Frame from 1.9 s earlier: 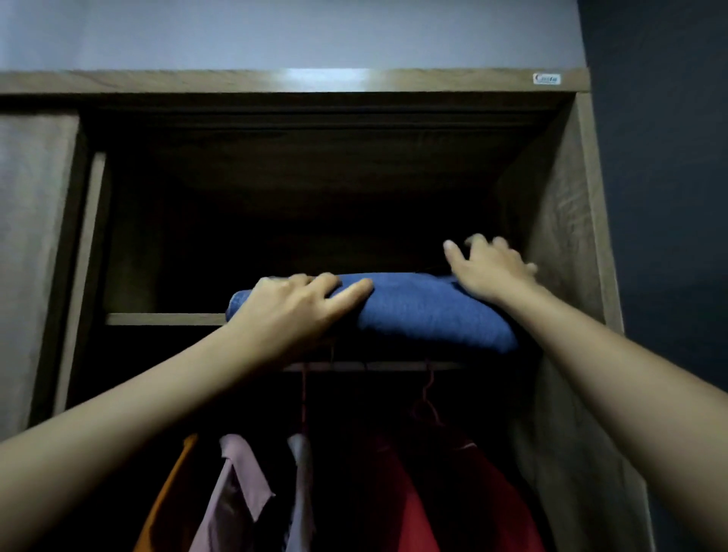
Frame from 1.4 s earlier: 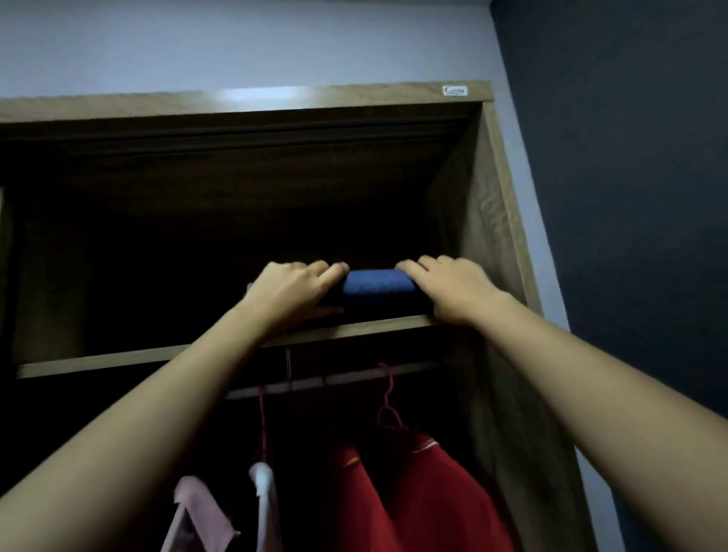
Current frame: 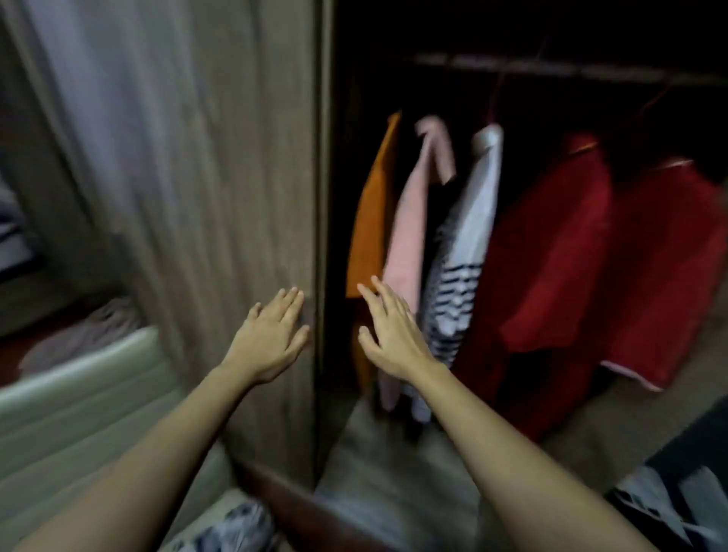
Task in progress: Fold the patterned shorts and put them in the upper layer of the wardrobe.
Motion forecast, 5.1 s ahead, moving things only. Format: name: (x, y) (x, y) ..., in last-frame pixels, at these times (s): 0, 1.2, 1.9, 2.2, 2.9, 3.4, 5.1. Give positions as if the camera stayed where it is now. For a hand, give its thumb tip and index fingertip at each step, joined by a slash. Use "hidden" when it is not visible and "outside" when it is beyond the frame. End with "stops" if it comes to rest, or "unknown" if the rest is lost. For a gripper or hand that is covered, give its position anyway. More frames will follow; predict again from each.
black and white patterned shorts: (227, 530) outside outside outside outside outside outside
left hand: (306, 327)/(297, 295) outside outside outside outside outside outside
right hand: (361, 327)/(362, 283) outside outside/(121, 500) outside outside (82, 443)/outside (62, 442)/(100, 397)

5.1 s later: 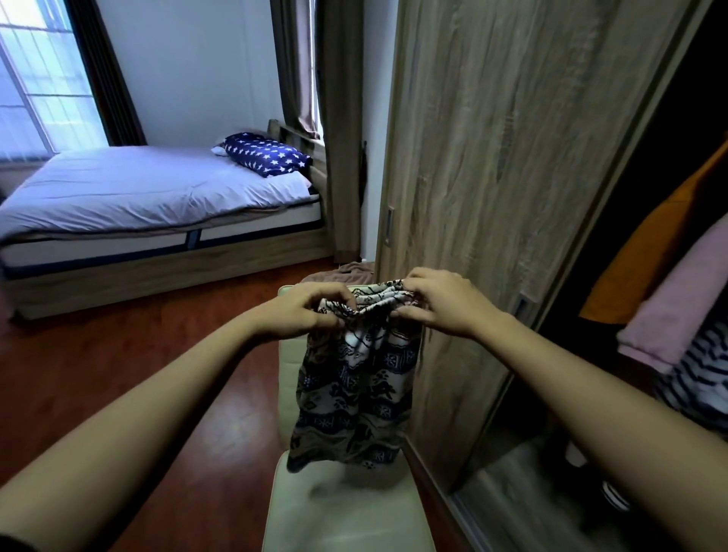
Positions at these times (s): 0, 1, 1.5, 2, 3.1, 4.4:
black and white patterned shorts: (356, 378) (331, 360) (321, 407) (314, 439) (332, 511) (352, 515)
left hand: (351, 326)/(359, 314) (395, 263)/(363, 239) unknown
right hand: (390, 312)/(404, 300) (373, 334)/(394, 303) unknown

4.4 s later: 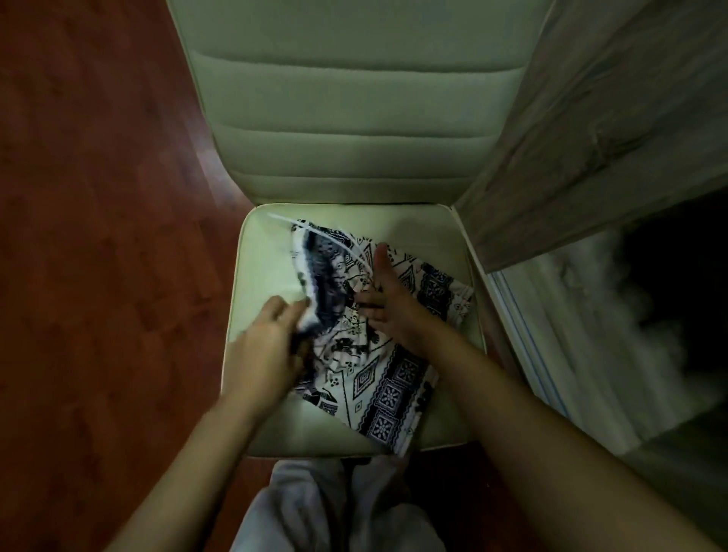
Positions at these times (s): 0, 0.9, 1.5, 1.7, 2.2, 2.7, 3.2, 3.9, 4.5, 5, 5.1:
black and white patterned shorts: (366, 336) (396, 323) (391, 321) (393, 321) (392, 320) (569, 216) hidden hidden hidden hidden hidden
left hand: (307, 339)/(312, 310) (326, 380)/(367, 349) (298, 269)/(293, 284) (317, 272)/(304, 287) (351, 300)/(325, 316) (490, 144)/(426, 170) unknown
right hand: (371, 245)/(359, 261) (439, 348)/(458, 316) (471, 310)/(474, 301) (459, 312)/(477, 309) (432, 311)/(453, 301) (718, 209)/(718, 207) unknown

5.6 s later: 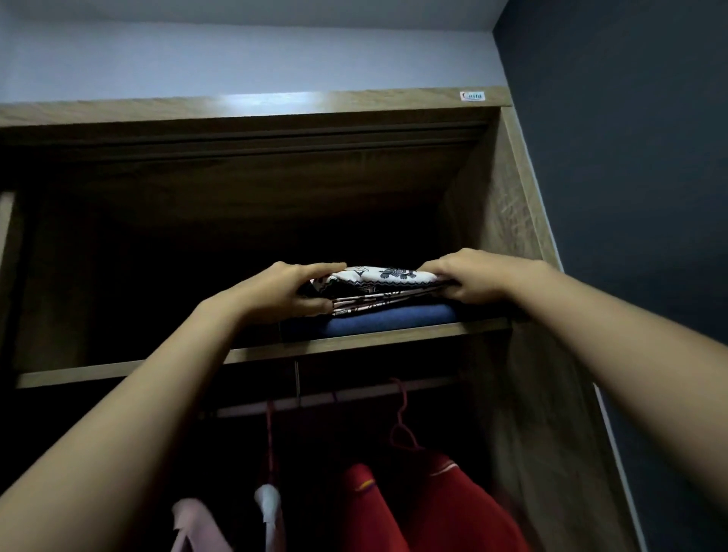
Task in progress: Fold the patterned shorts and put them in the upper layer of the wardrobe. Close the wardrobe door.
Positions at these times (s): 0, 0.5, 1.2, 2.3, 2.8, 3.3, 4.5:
left hand: (332, 304)/(348, 262) (324, 294)/(350, 272) (281, 331)/(292, 276) outside outside outside outside
right hand: (438, 297)/(413, 284) (452, 289)/(431, 276) (395, 346)/(407, 286) outside outside outside outside

